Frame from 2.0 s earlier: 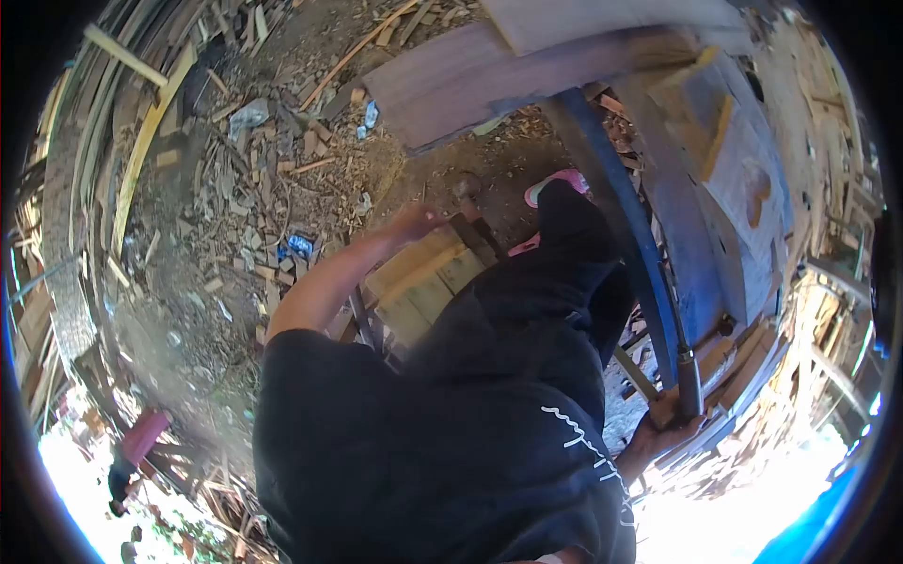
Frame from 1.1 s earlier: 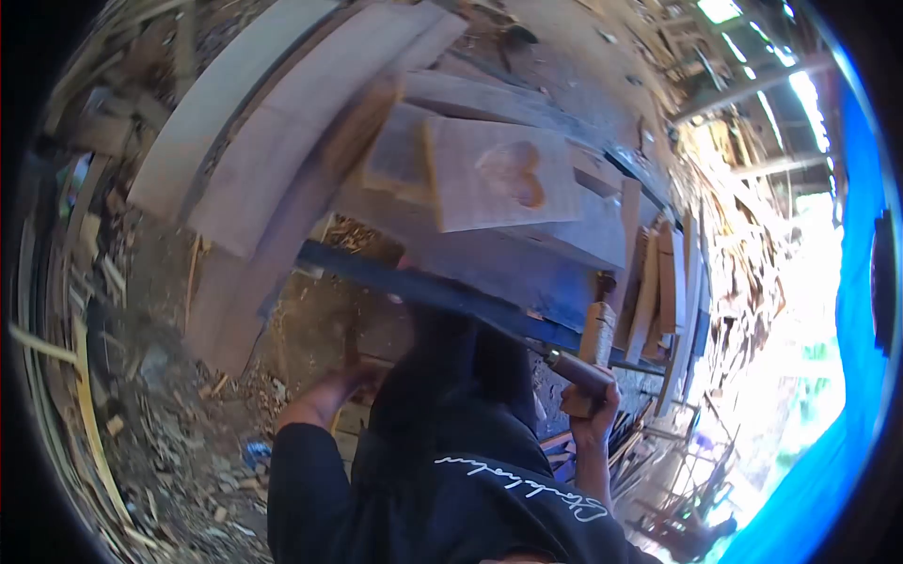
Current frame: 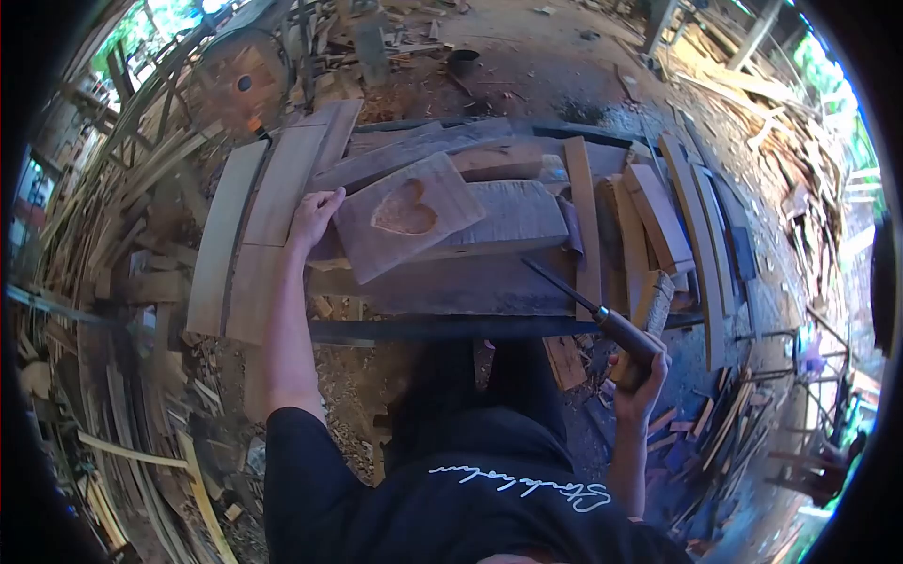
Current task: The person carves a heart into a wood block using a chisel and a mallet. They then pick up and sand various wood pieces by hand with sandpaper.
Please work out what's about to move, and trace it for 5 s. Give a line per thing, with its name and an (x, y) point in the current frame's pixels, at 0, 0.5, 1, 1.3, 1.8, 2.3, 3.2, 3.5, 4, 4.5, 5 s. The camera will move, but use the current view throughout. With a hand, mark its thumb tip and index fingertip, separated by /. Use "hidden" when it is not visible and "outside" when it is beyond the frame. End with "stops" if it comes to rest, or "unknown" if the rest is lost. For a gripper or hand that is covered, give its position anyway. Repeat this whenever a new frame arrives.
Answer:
wood block with carved heart: (406, 214) (410, 229) (406, 223) (406, 223) (411, 224) (413, 228) (422, 238) (426, 246) (425, 256) (419, 242) (419, 242)
long thick grey wood slab: (487, 219) (487, 219) (513, 208) (500, 230) (507, 228) stops
wood-handled chisel: (610, 320) (603, 322) (649, 331) (662, 335) (655, 326) (635, 305) (626, 311) (625, 323) (615, 327) (565, 301) (517, 290)
rectangular wooden mallet stick: (646, 324) (641, 326) (681, 333) (690, 335) (683, 326) (663, 318) (656, 321) (656, 329) (655, 328) (630, 299) (579, 256)
left hand: (343, 191)/(333, 194) (364, 231)/(340, 222) (539, 236)/(541, 169) (532, 267)/(561, 202) (509, 224)/(487, 170) (372, 195)/(362, 199) (436, 292)/(422, 203) (443, 225)/(409, 192) (425, 231)/(417, 210) (476, 230)/(472, 213) (528, 315)/(538, 278)
right hand: (665, 353)/(646, 332) (657, 353)/(641, 336) (695, 371)/(676, 349) (699, 372)/(684, 353) (699, 365)/(680, 344) (680, 350)/(662, 331) (677, 354)/(657, 334) (674, 364)/(655, 340) (670, 369)/(651, 341) (621, 337)/(616, 314) (524, 324)/(551, 292)

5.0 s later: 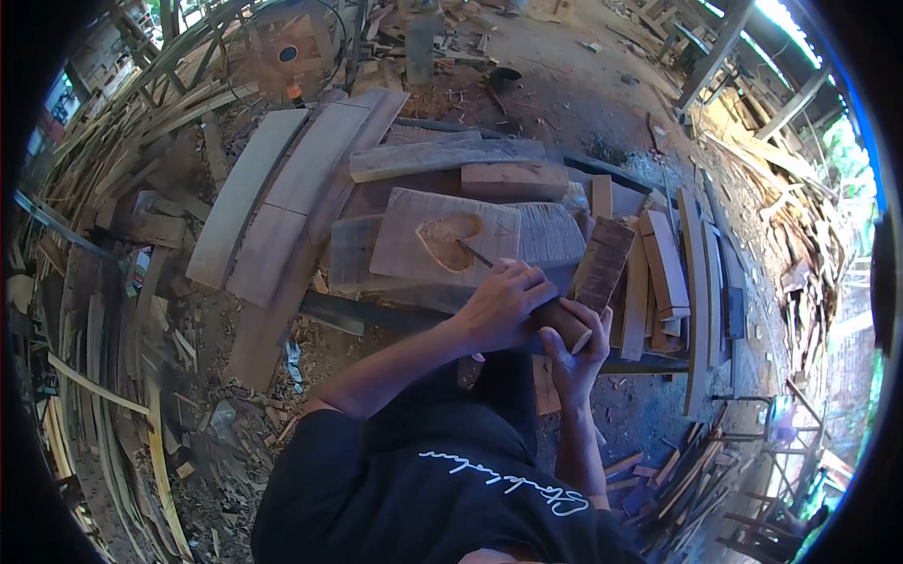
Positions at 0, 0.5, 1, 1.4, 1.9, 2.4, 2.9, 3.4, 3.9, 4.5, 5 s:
wood-handled chisel: (533, 299) (531, 288) (523, 295) (515, 294) (504, 274) (512, 292) (533, 283) (541, 266) (555, 256) (560, 272) (559, 279)
rectangular wooden mallet stick: (595, 278) (611, 274) (603, 292) (594, 285) (582, 259) (578, 276) (596, 256) (665, 305) (608, 305) (622, 335) (711, 393)
left hand: (537, 325)/(554, 292) (549, 384)/(571, 372) (459, 545)/outside (350, 438)/(353, 428) (410, 376)/(404, 370) (522, 395)/(517, 381) (537, 322)/(544, 293) (568, 294)/(574, 269) (575, 273)/(575, 254) (587, 292)/(594, 272) (583, 307)/(591, 288)
right hand: (536, 330)/(564, 306) (553, 329)/(578, 307) (559, 335)/(574, 317) (551, 335)/(570, 317) (543, 309)/(566, 286) (545, 335)/(568, 310) (574, 312)/(581, 288) (658, 378)/(644, 290) (577, 348)/(593, 319) (590, 365)/(592, 332) (683, 392)/(705, 359)

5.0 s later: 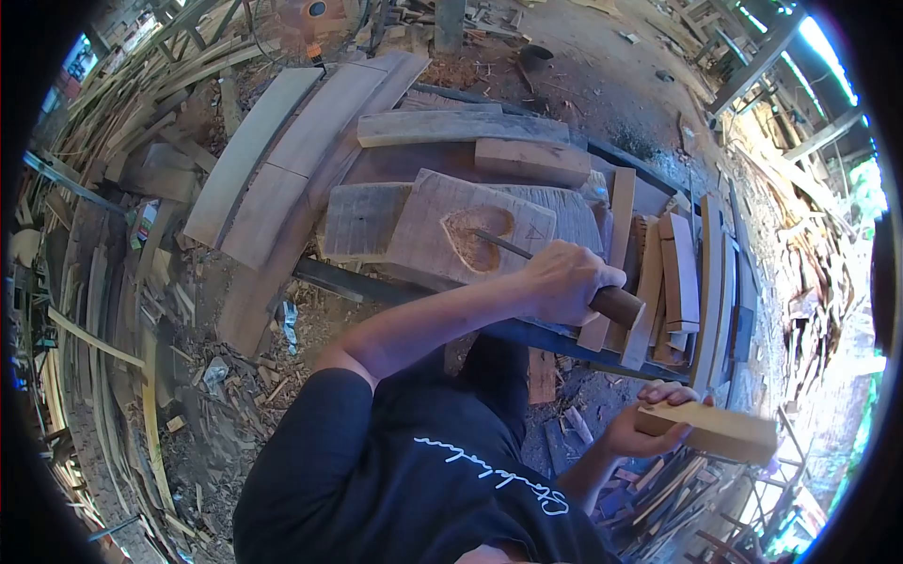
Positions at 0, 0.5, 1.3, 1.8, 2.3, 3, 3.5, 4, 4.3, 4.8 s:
wood-handled chisel: (567, 278) (561, 278) (565, 278) (563, 269) (555, 274) (555, 305) (550, 269) (554, 263) (544, 259) (550, 257)
rectangular wooden mallet stick: (708, 430) (612, 358) (696, 422) (629, 349) (664, 369) (629, 352) (678, 389) (625, 338) (607, 333) (655, 370)
left hand: (590, 312)/(601, 292) (586, 309)/(594, 295) (590, 310)/(596, 296) (585, 294)/(592, 280) (581, 300)/(591, 283) (578, 338)/(586, 320) (573, 303)/(584, 283) (579, 292)/(582, 272) stops
right hand: (681, 424)/(709, 390) (586, 394)/(604, 359) (670, 421)/(687, 380) (594, 382)/(612, 345) (629, 388)/(639, 356) (597, 376)/(597, 357) (646, 393)/(646, 363) (583, 376)/(592, 347) (576, 369)/(590, 347) (617, 373)/(620, 344)

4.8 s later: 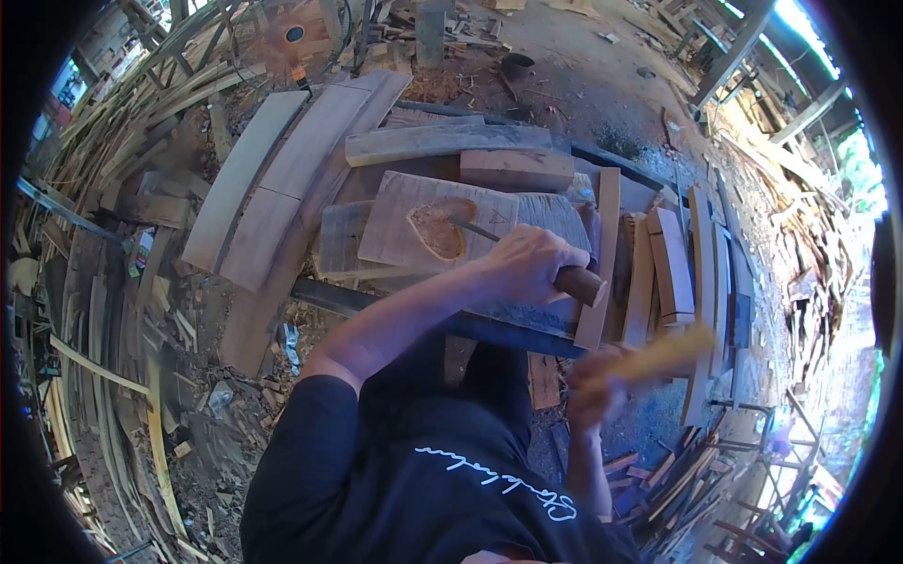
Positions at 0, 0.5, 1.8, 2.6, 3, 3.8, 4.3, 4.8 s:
wood-handled chisel: (536, 259) (524, 258) (543, 255) (527, 251) (522, 248) (519, 251) (516, 247) (506, 233)
rectangular wooden mallet stick: (649, 361) (637, 333) (641, 315) (616, 323) (649, 326) (685, 350) (574, 308) (736, 342)
left hand: (566, 290)/(567, 273) (558, 291)/(558, 275) (577, 281)/(584, 264) (563, 279)/(565, 262) (558, 272)/(561, 257) (547, 275)/(552, 251) (538, 269)/(543, 249) (538, 243)/(534, 225)
right hand: (611, 366)/(613, 339) (580, 362)/(597, 335) (626, 354)/(631, 322) (577, 356)/(586, 329) (614, 346)/(621, 314) (624, 357)/(640, 319) (551, 343)/(560, 318) (707, 356)/(698, 302)

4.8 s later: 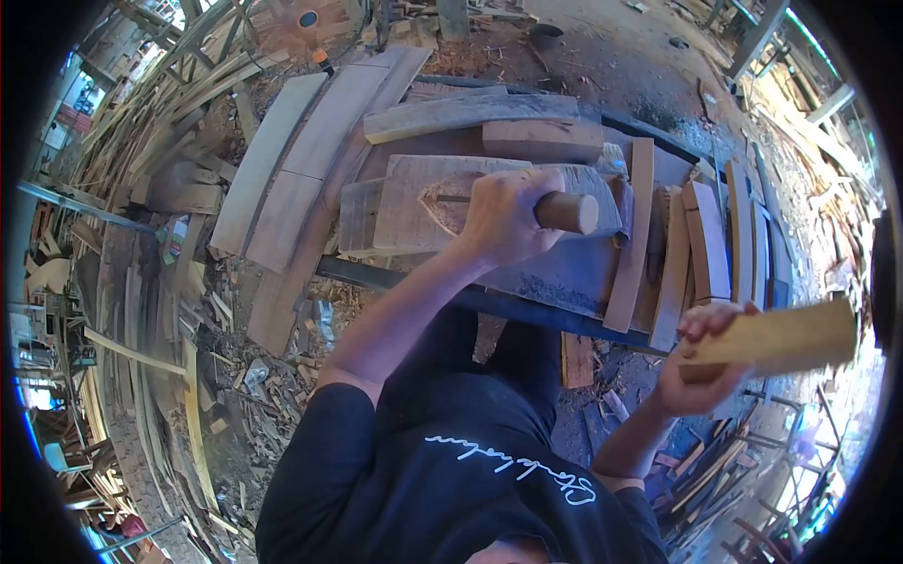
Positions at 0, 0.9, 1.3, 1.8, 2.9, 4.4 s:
wood-handled chisel: (522, 207) (530, 228) (530, 202) (516, 187) (501, 139) (516, 137)
rectangular wooden mallet stick: (769, 341) (700, 317) (704, 263) (704, 170) (680, 115) (653, 127)
left hand: (557, 217)/(551, 198) (563, 246)/(561, 231) (568, 219)/(563, 200) (563, 204)/(564, 181) (533, 140)/(524, 122) (545, 137)/(531, 118)
right hand: (737, 354)/(731, 290) (671, 342)/(670, 302) (640, 291)/(635, 259) (680, 198)/(677, 187) (643, 164)/(637, 143) (632, 186)/(619, 165)

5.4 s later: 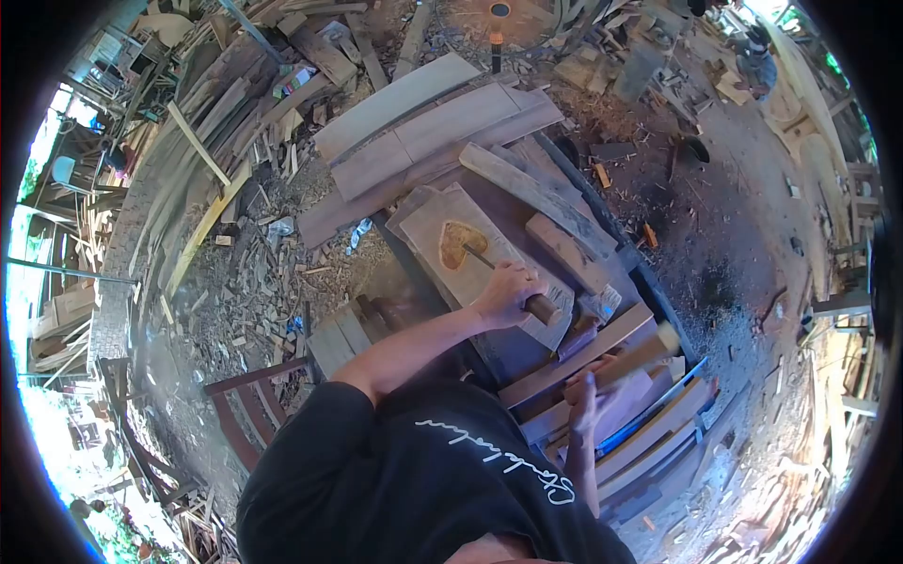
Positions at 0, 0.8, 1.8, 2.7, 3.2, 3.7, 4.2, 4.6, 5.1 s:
wood-handled chisel: (515, 286) (502, 284) (508, 275) (628, 415) (639, 450) stops
rectangular wooden mallet stick: (628, 361) (594, 336) (549, 353) (639, 478) (625, 501) (636, 481) (630, 453) (630, 436) (617, 403)
curled dark sandpaper piece: (577, 338) (577, 338) (577, 338) (577, 338) (577, 338) (577, 338) (578, 346) (585, 383) (592, 317)
left hand: (528, 305)/(539, 297) (512, 301)/(525, 294) (509, 293)/(521, 288) (598, 430)/(597, 437) (610, 452)/(617, 459) (589, 376)/(606, 360) (568, 382)/(589, 368) (592, 384)/(595, 375) (588, 341)/(597, 323)
right hand: (579, 367)/(605, 353) (556, 355)/(577, 342) (526, 368)/(551, 368) (625, 477)/(632, 489) (618, 509)/(618, 494) (628, 489)/(627, 471) (622, 461)/(621, 447) (622, 447)/(621, 427) (607, 415)/(606, 403)

